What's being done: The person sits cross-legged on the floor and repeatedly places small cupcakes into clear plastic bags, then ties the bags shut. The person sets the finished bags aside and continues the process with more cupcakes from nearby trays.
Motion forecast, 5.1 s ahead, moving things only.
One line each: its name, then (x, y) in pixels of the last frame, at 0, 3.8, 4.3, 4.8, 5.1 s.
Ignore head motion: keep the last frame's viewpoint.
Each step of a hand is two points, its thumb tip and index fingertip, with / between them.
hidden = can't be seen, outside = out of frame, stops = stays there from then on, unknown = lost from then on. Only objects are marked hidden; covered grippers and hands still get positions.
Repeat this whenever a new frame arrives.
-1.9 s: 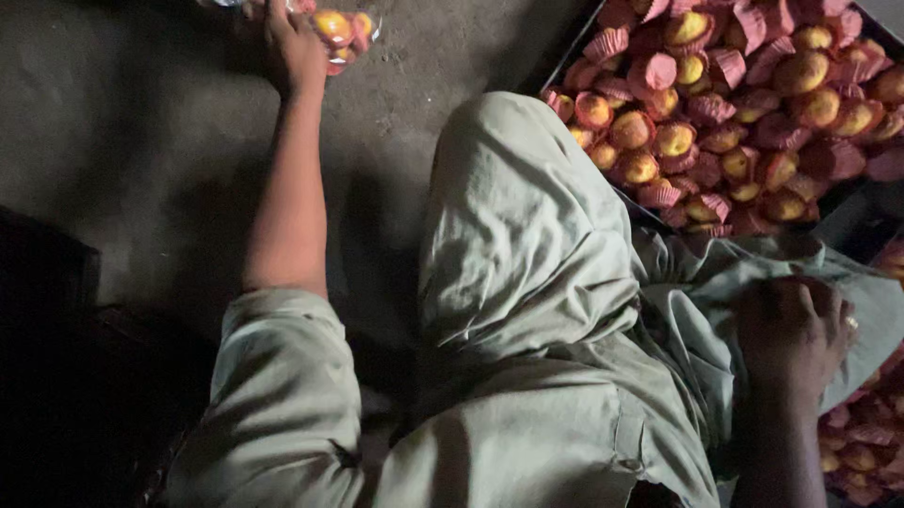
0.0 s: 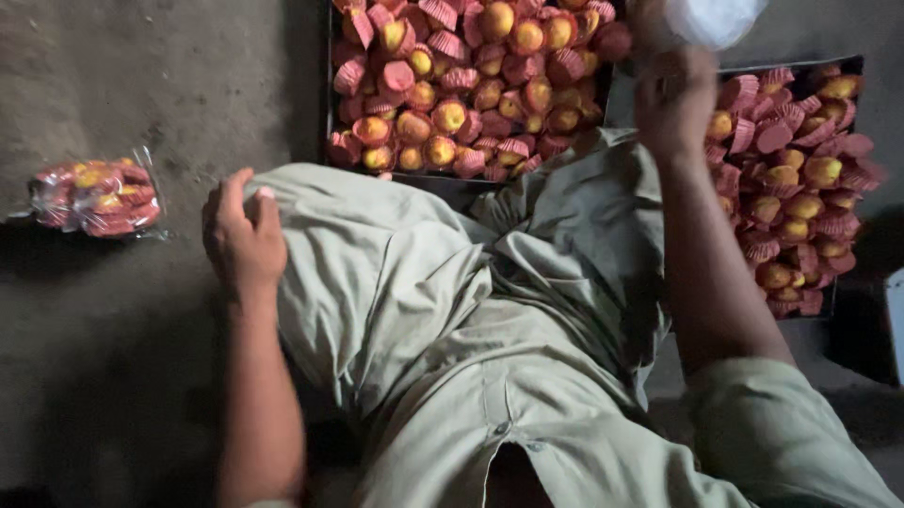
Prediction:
clear plastic cupcake bag: hidden hidden (495, 191) (357, 165) (438, 131)
left hand: (266, 191)/(249, 170) (520, 201)/(512, 186) (431, 158)/(430, 157) (340, 93)/(352, 122) (421, 114)/(433, 116)

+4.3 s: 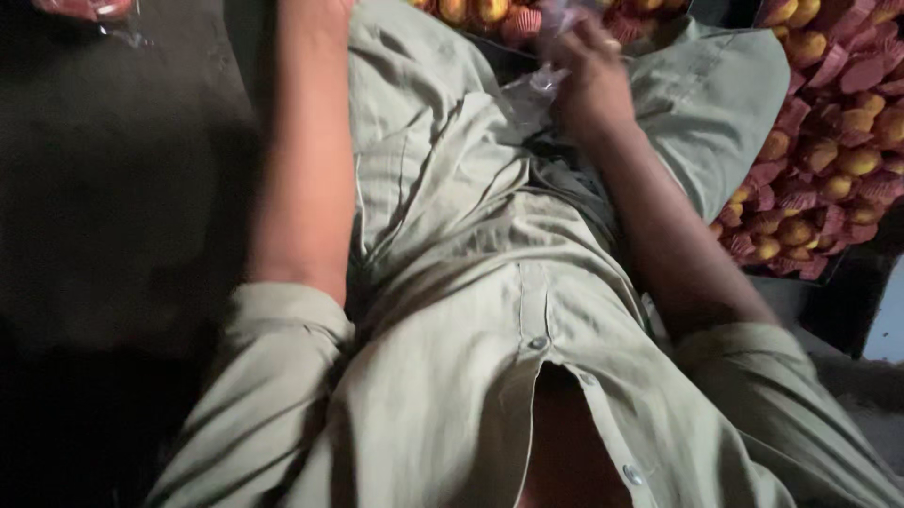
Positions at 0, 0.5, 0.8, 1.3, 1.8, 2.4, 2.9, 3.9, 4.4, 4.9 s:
clear plastic cupcake bag: (551, 63) outside outside (542, 23) (581, 27) (552, 46) (611, 72) outside outside outside
left hand: outside outside outside outside outside (553, 52)/(517, 44) (562, 92)/(569, 67) outside outside outside
right hand: (561, 76)/(550, 58) (468, 99)/(470, 89) outside (586, 36)/(576, 31) (668, 27)/(662, 30) (538, 97)/(542, 80) (622, 67)/(644, 44) outside outside outside

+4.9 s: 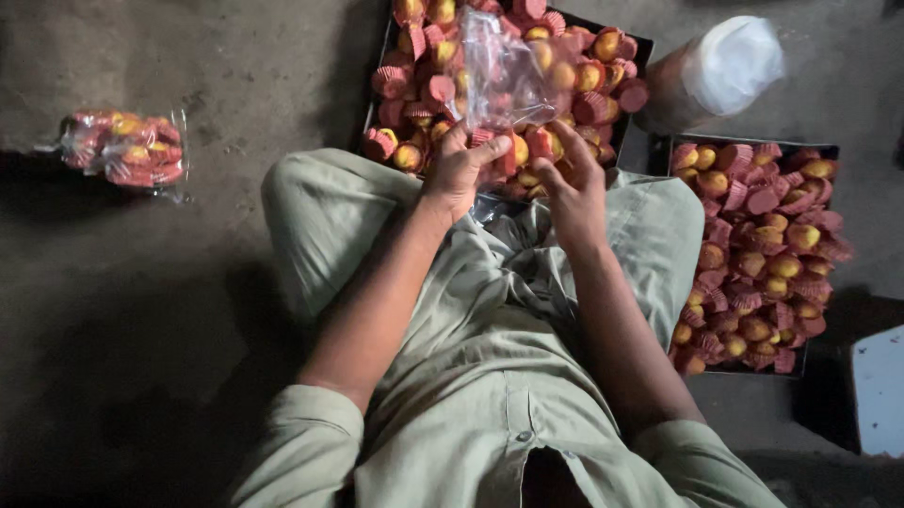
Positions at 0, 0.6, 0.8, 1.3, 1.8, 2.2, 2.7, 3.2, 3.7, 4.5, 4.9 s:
clear plastic cupcake bag: (506, 73) (509, 82) (534, 106) (518, 227) (550, 213) (540, 198) (462, 106) (393, 38) (383, 62) (383, 48) (428, 69)
handful of cupcakes in pink liners: (520, 147) (542, 155) (563, 165) (555, 196) (520, 166) (494, 142) (463, 115) (386, 40) (375, 60) (406, 61) (421, 61)
left hand: (504, 139)/(501, 125) (515, 139)/(524, 129) (507, 136)/(498, 142) (510, 217)/(548, 187) (543, 180)/(570, 164) (525, 176)/(536, 162) (442, 112)/(459, 94) (350, 54)/(355, 22) (342, 55)/(341, 62) (350, 37)/(353, 56) (411, 58)/(408, 53)
right hand: (534, 160)/(551, 119) (511, 176)/(570, 139) (556, 178)/(599, 143) (548, 228)/(548, 182) (538, 213)/(534, 195) (532, 213)/(528, 202) (544, 81)/(543, 73) (490, 127)/(500, 92) (479, 103)/(484, 72) (435, 88)/(463, 45) (582, 150)/(636, 101)

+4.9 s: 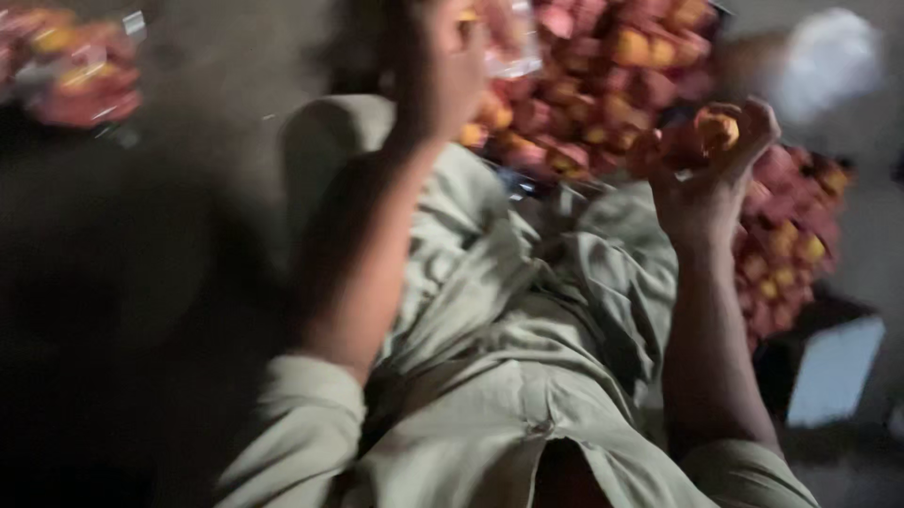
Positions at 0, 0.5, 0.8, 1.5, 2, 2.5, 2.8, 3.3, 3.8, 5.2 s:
clear plastic cupcake bag: (501, 35) (589, 166) (616, 210) (657, 234) (640, 257) (675, 251) (660, 261) (541, 285) (650, 218) (585, 275)
handful of cupcakes in pink liners: (494, 23) (588, 172) (599, 199) (623, 256) (620, 263) hidden hidden hidden hidden hidden
handful of cupcakes in pink liners: (688, 143) (739, 261) (689, 247) (666, 218) (665, 246) (677, 243) hidden hidden hidden hidden
left hand: (481, 14)/(480, 9) (570, 156)/(606, 126) (619, 199)/(654, 168) (772, 347)/(771, 342) (724, 347)/(734, 344) (701, 337)/(712, 327) (654, 274)/(663, 254) (521, 290)/(519, 282) (619, 257)/(622, 247) (632, 305)/(642, 299)
right hand: (650, 155)/(732, 117) (710, 265)/(794, 236) (658, 259)/(716, 242) (662, 266)/(665, 253) (675, 299)/(685, 296) (681, 371)/(685, 358) (677, 301)/(697, 291) (577, 312)/(575, 298) (637, 290)/(661, 250) (628, 312)/(611, 280)

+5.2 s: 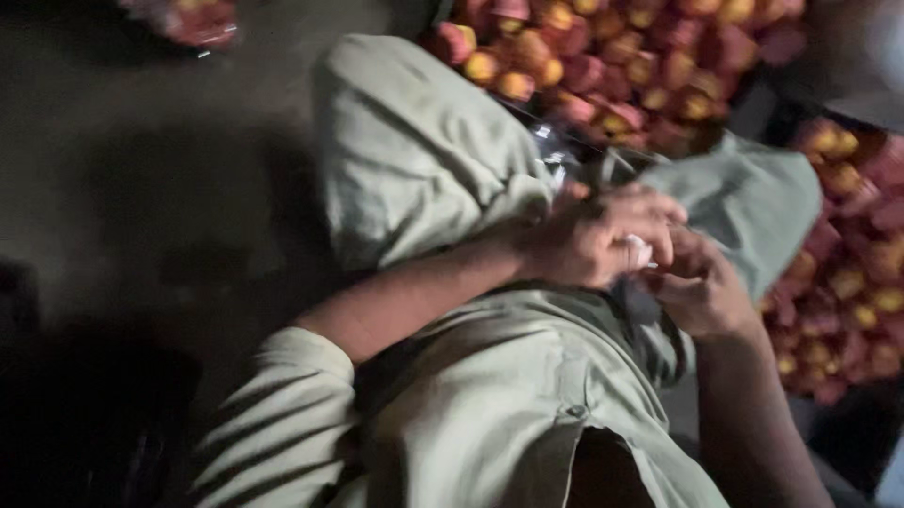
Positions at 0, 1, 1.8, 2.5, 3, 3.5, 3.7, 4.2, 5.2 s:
clear plastic cupcake bag: (607, 233) hidden (239, 29) stops
clear plastic cupcake bag: hidden hidden hidden (598, 161) (610, 157) (623, 162) (639, 125) (613, 133) (618, 33)
right hand: (650, 279)/(636, 243) (604, 200)/(617, 175) (565, 139)/(564, 95) (661, 155)/(702, 118) (684, 166)/(697, 168) (652, 194)/(657, 187) (637, 165)/(656, 153) (611, 180)/(609, 148) (676, 79)/(680, 76)

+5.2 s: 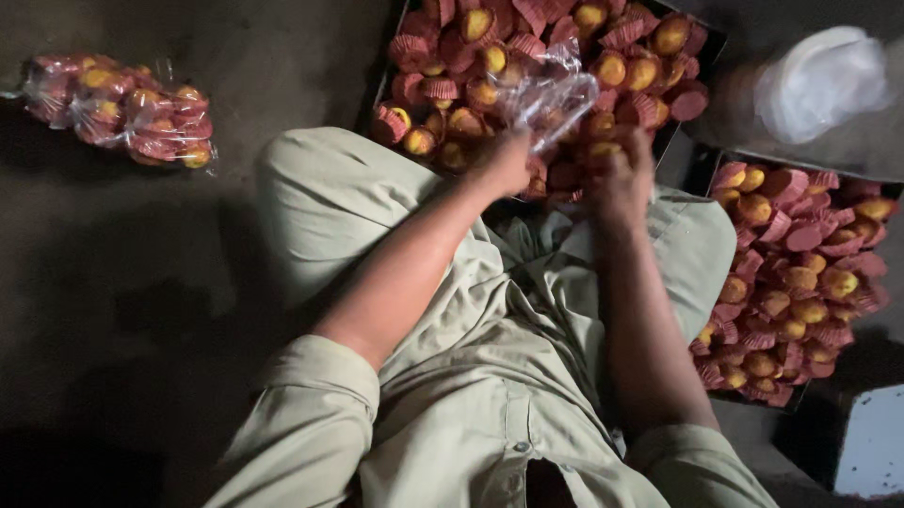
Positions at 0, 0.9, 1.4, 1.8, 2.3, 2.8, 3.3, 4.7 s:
clear plastic cupcake bag: (545, 99) (563, 89) (555, 107) (579, 124) (525, 114) (511, 164) (547, 188) (409, 69)
handful of cupcakes in pink liners: (599, 152) (559, 182) (538, 189) (553, 197) (547, 190) (599, 216) (543, 218) (400, 71)
left hand: (524, 159)/(527, 136) (549, 163)/(549, 145) (540, 191)/(540, 166) (552, 207)/(554, 180) (549, 166)/(560, 133) (504, 145)/(505, 120) (541, 208)/(579, 174) (373, 89)/(381, 37)
right hand: (602, 143)/(605, 140) (563, 206)/(572, 178) (579, 194)/(585, 199) (592, 207)/(596, 195) (530, 216)/(566, 185) (584, 244)/(612, 208) (544, 242)/(541, 205) (591, 80)/(593, 66)

